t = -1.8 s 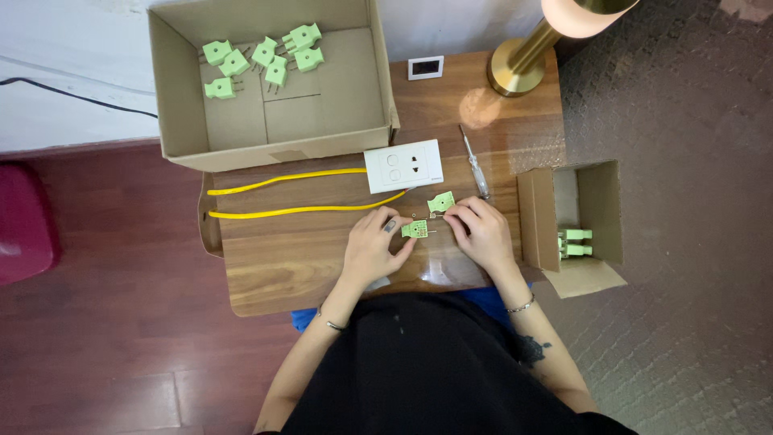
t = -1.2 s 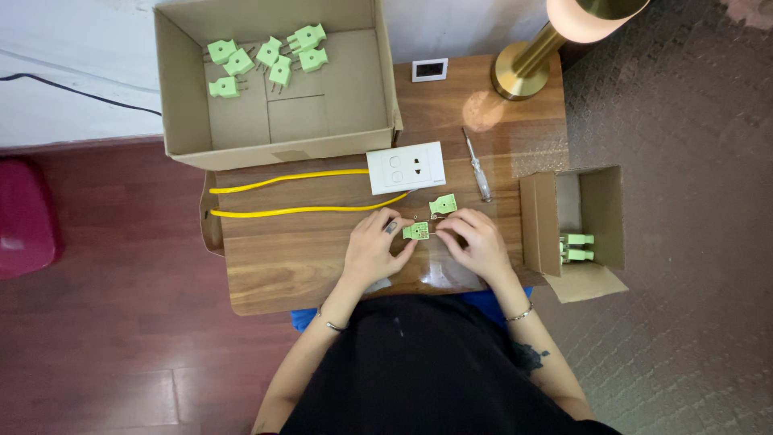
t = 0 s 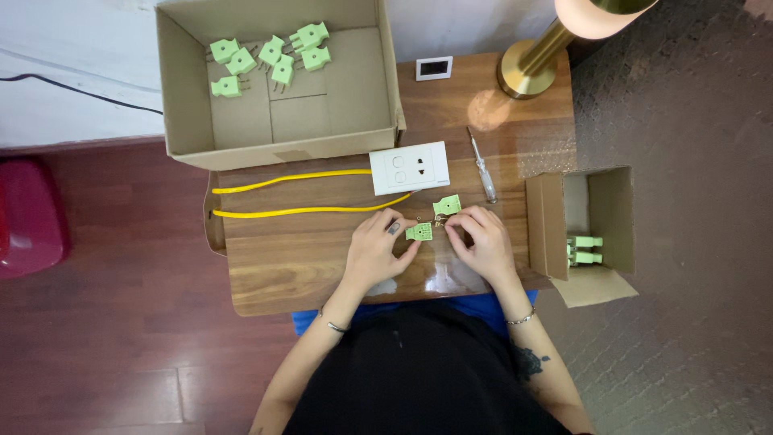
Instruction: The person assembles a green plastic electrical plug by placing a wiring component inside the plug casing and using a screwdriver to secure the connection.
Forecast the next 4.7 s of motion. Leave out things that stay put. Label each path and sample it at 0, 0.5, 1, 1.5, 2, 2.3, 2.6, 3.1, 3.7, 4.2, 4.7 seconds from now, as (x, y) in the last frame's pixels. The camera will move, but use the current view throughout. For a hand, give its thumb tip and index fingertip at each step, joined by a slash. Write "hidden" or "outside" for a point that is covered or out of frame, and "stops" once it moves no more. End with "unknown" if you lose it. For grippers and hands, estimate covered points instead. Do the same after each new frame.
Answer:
yellow electrical cable: (314, 210) (314, 210) (314, 210) (314, 210) (314, 210) (314, 210) (313, 220) (313, 224) stops
left hand: (417, 241)/(415, 226) (416, 245)/(415, 227) (415, 245)/(413, 227) (415, 244)/(416, 227) (399, 230)/(406, 217) (391, 216)/(404, 202) (397, 216)/(400, 211) (395, 236)/(399, 234) (402, 237)/(405, 234) stops
right hand: (448, 228)/(448, 226) (449, 227)/(450, 227) (449, 226)/(451, 226) (450, 228)/(449, 226) (430, 245)/(431, 224) (427, 245)/(428, 226) (429, 241)/(427, 224) stops

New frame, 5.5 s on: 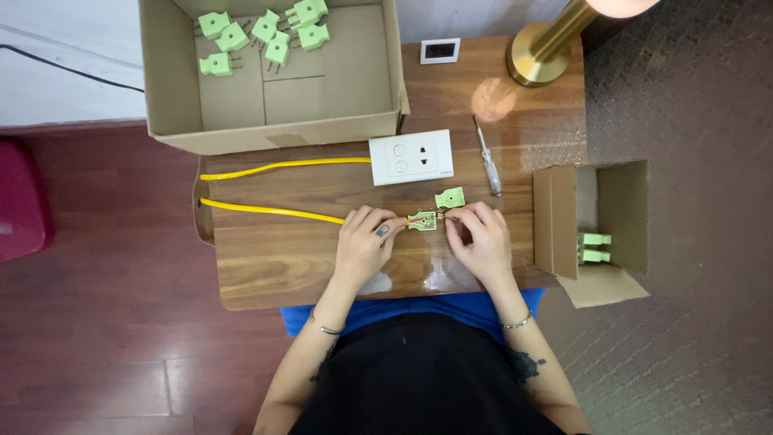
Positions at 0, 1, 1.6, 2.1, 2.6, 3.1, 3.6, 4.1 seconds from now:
right hand: (448, 221)/(446, 217) (443, 227)/(436, 227) (451, 220)/(445, 214) (462, 211)/(461, 210) (454, 214)/(453, 210) (445, 218)/(446, 217) (445, 217)/(445, 216) (434, 225)/(432, 219)

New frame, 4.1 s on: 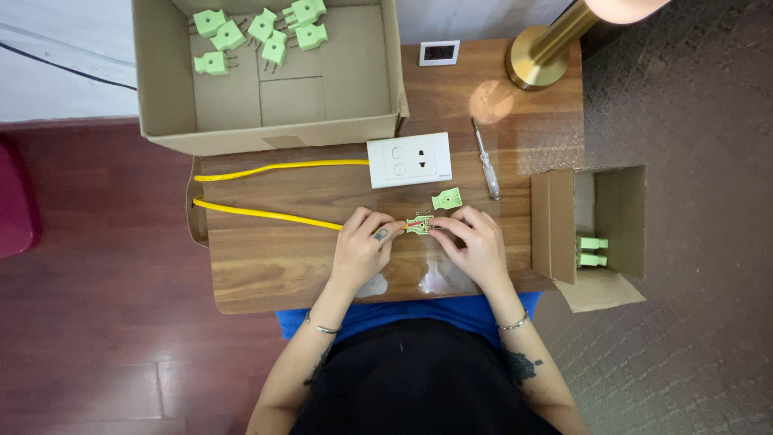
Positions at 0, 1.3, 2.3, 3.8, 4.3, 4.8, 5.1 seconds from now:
green plug casing cover half: (447, 199) (447, 199) (447, 203) (427, 222) (422, 225) stops
right hand: (433, 229)/(431, 223) (438, 226)/(437, 221) (458, 208)/(449, 197) (429, 232)/(430, 211) (425, 236)/(425, 215) stops

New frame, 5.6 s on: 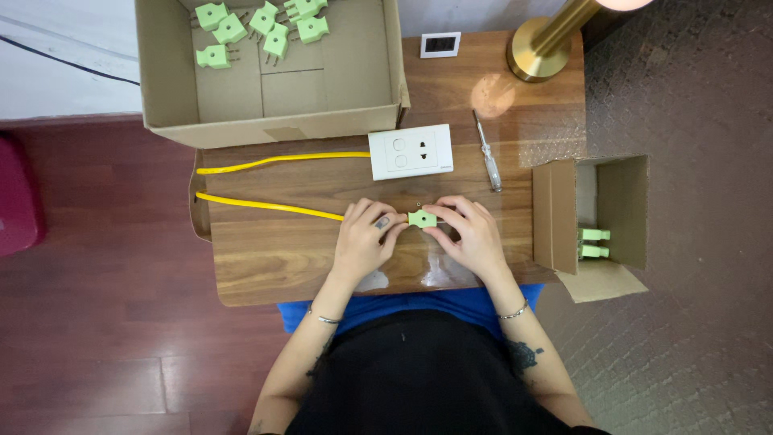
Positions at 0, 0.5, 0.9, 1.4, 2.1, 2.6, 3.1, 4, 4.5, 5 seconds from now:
left hand: (405, 222)/(404, 220) (421, 230)/(420, 215) (419, 228)/(419, 219) (412, 223)/(418, 225) (415, 228)/(418, 227) (404, 213)/(416, 209) (394, 215)/(407, 207) (402, 207)/(401, 202) (402, 206)/(400, 203) (412, 218)/(411, 214)
right hand: (426, 227)/(424, 209) (426, 230)/(425, 220) (428, 227)/(429, 217) (431, 226)/(431, 225) (426, 227)/(424, 209) stops

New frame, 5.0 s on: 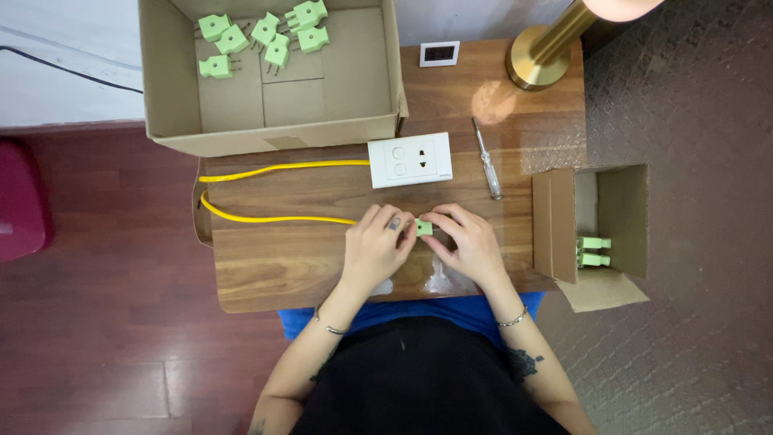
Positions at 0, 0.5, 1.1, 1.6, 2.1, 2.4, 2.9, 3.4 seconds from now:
green plug casing base half: (423, 227) (424, 227) (424, 228) (421, 228) (419, 229) (420, 233) (425, 233) (412, 206)
green plug casing cover half: (423, 230) (426, 229) (425, 230) (422, 230) (420, 231) (421, 234) (425, 233) (412, 206)
left hand: (410, 227)/(409, 223) (417, 232)/(416, 227) (413, 235)/(418, 229) (408, 237)/(414, 227) (401, 239)/(418, 231) (401, 240)/(418, 233) (414, 240)/(416, 233) (409, 221)/(407, 207)
right hand: (424, 235)/(423, 219) (427, 236)/(423, 219) (426, 236)/(424, 220) (424, 236)/(424, 220) (424, 237)/(423, 222) (424, 242)/(424, 225) (427, 238)/(429, 221) (440, 217)/(436, 208)

